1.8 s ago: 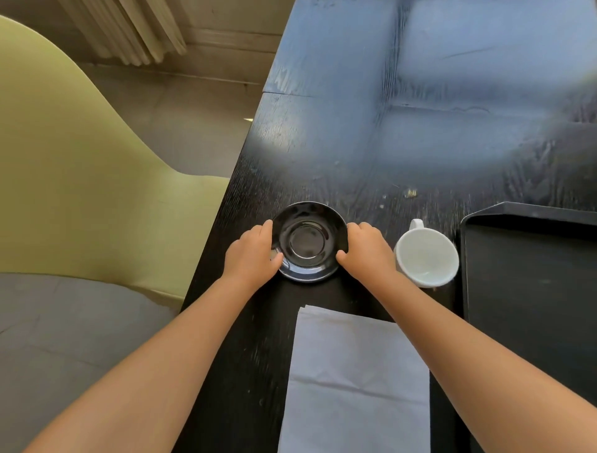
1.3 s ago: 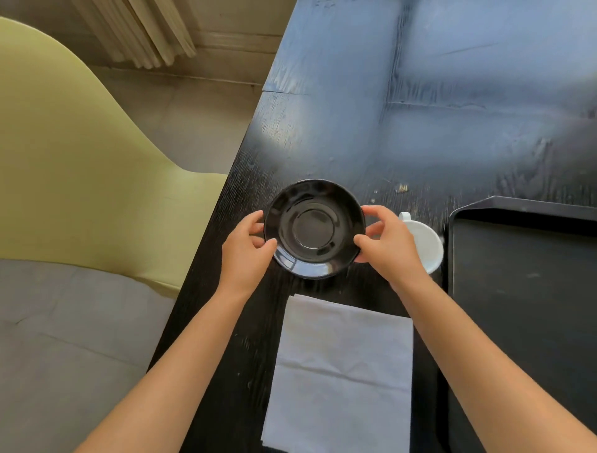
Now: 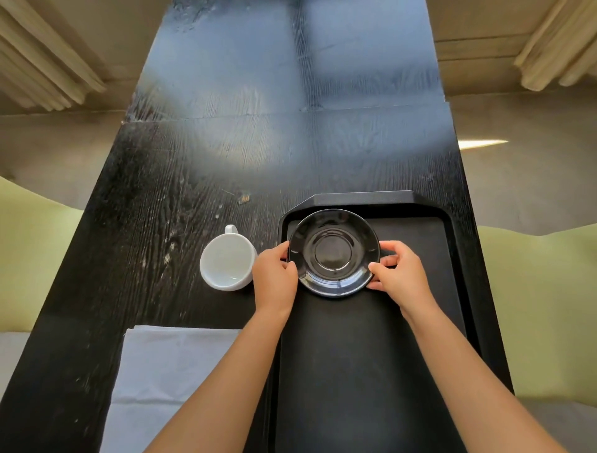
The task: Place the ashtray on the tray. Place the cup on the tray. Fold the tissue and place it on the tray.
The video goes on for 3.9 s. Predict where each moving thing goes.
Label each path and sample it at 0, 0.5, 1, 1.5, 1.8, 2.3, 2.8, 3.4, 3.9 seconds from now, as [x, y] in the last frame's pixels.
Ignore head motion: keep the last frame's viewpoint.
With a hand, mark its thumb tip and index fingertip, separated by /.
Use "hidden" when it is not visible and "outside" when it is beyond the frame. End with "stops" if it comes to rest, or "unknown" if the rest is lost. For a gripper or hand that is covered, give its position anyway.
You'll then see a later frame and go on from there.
white cup: [229, 262] [229, 262] [231, 260] [261, 313] [305, 414] [307, 428] stops
white tissue: [168, 390] [168, 390] [168, 390] [168, 390] [168, 390] [168, 390] [168, 390] [180, 401] [156, 405]
left hand: [286, 263]/[289, 239] [246, 288]/[246, 265] [219, 300]/[215, 293] [247, 350]/[242, 343] [281, 438]/[278, 429] outside/[282, 446] outside outside [75, 415]/[86, 404]
right hand: [373, 265]/[373, 245] [324, 266]/[326, 235] [265, 283]/[261, 278] [279, 347]/[291, 346] [318, 447]/[325, 451] outside outside outside [198, 423]/[202, 425]

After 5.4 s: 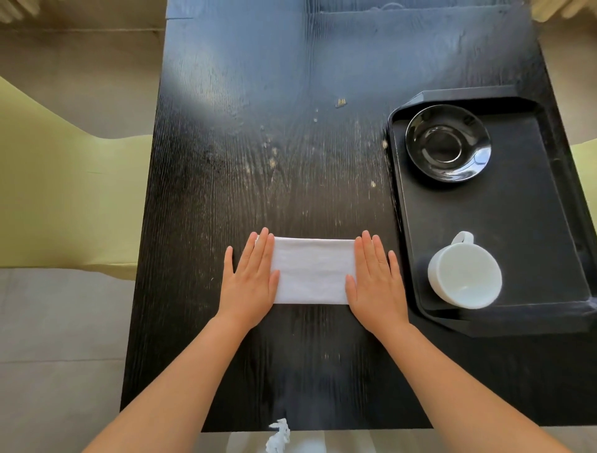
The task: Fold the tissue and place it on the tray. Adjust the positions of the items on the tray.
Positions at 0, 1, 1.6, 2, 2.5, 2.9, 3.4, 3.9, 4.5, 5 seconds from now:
black saucer-shaped ashtray: [447, 143] [447, 143] [447, 143] [447, 143] [447, 143] [447, 143] [447, 143] [449, 149] [451, 159] [451, 159]
white cup: [465, 275] [465, 275] [465, 275] [465, 275] [465, 275] [465, 275] [465, 275] [465, 275] [465, 275] [451, 276]
white tissue: [313, 271] [335, 262] [531, 205] [533, 208] [528, 210] [522, 207] [541, 203] stops
left hand: [274, 267]/[264, 235] [276, 242]/[267, 232] [508, 132]/[523, 141] [539, 164]/[528, 156] [532, 195]/[525, 162] [541, 224]/[553, 178] [457, 185]/[458, 152] [443, 201]/[445, 170] [446, 210]/[448, 180] [454, 308]/[451, 291]
right hand: [352, 273]/[363, 238] [396, 246]/[386, 239] outside [585, 239]/[572, 233] [566, 269]/[568, 246] [553, 253]/[539, 232] [490, 197]/[489, 166] [476, 201]/[472, 177] [487, 214]/[483, 187] [490, 285]/[491, 289]

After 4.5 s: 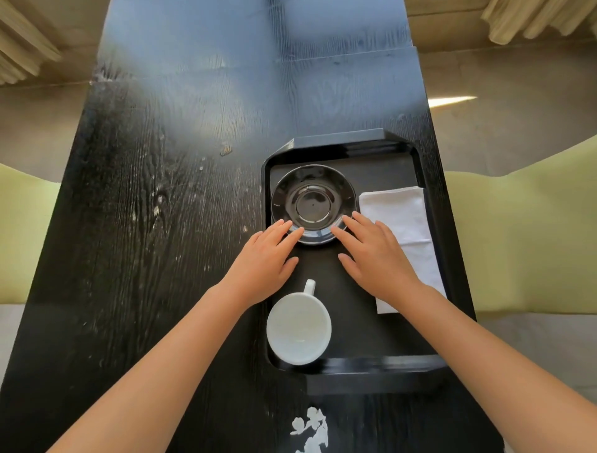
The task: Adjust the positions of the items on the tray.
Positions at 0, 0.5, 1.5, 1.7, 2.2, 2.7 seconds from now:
white cup: [298, 328] [301, 325] [317, 282] [316, 280] [322, 299] [322, 299]
left hand: [294, 258]/[300, 226] [285, 362]/[285, 343] [312, 318]/[301, 312] [312, 315]/[302, 311] [376, 264]/[388, 234] [382, 258]/[415, 232]
right hand: [345, 259]/[340, 232] [326, 337]/[328, 342] [336, 307]/[343, 306] [336, 309]/[343, 305] [394, 298]/[400, 266] [384, 310]/[399, 274]

